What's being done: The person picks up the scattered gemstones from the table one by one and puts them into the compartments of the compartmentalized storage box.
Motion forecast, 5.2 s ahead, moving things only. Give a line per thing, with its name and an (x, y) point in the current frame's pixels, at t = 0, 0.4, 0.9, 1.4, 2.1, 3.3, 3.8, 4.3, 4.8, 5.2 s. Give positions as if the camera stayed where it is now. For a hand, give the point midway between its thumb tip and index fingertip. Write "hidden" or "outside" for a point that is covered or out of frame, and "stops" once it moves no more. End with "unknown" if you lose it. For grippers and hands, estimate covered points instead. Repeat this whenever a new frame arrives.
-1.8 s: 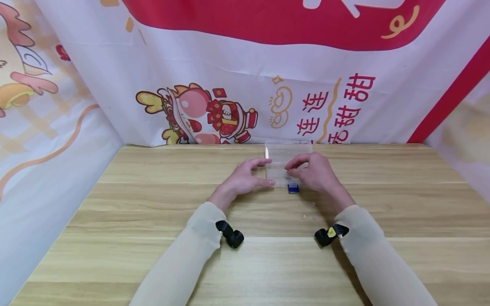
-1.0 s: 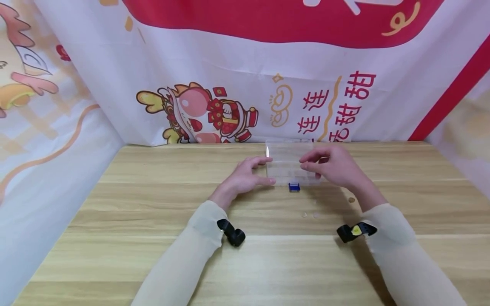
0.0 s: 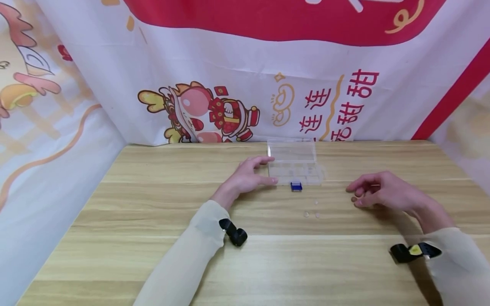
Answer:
amber gemstone: (354, 199) (354, 199) (354, 200) (352, 197) (349, 192) (305, 166) (286, 165) (281, 166) stops
right hand: (346, 196) (347, 199) (347, 200) (345, 194) (343, 189) (300, 167) (281, 165) (276, 167) stops

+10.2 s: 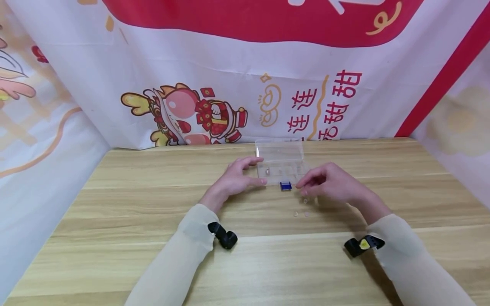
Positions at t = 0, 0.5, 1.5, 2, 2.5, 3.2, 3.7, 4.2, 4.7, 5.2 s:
tiny pale gemstone: (305, 201) (305, 201) (308, 194) (312, 174) (309, 173) (307, 174) stops
right hand: (295, 190) (300, 199) (305, 193) (308, 176) (307, 173) (305, 176) stops

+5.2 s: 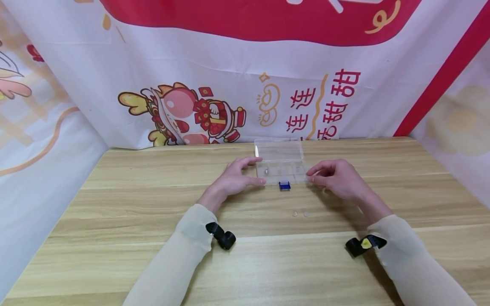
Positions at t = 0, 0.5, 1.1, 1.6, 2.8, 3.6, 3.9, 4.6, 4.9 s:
pale pink gemstone: (305, 214) (305, 214) (305, 214) (305, 214) (296, 174) (291, 171) stops
right hand: (305, 177) (302, 200) (300, 212) (301, 214) (292, 176) (289, 171) stops

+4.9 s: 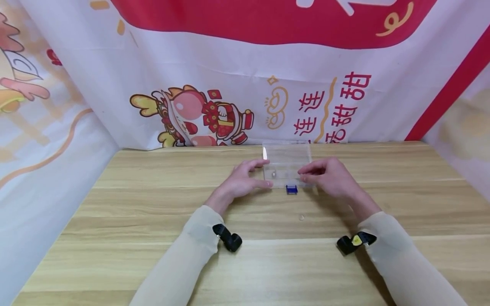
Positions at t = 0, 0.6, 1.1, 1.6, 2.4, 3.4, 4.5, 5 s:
clear round gemstone: (302, 218) (302, 218) (302, 218) (302, 218) (302, 218) (302, 217) (292, 196) (291, 176)
right hand: (296, 175) (296, 175) (296, 175) (296, 176) (296, 176) (297, 217) (289, 196) (287, 177)

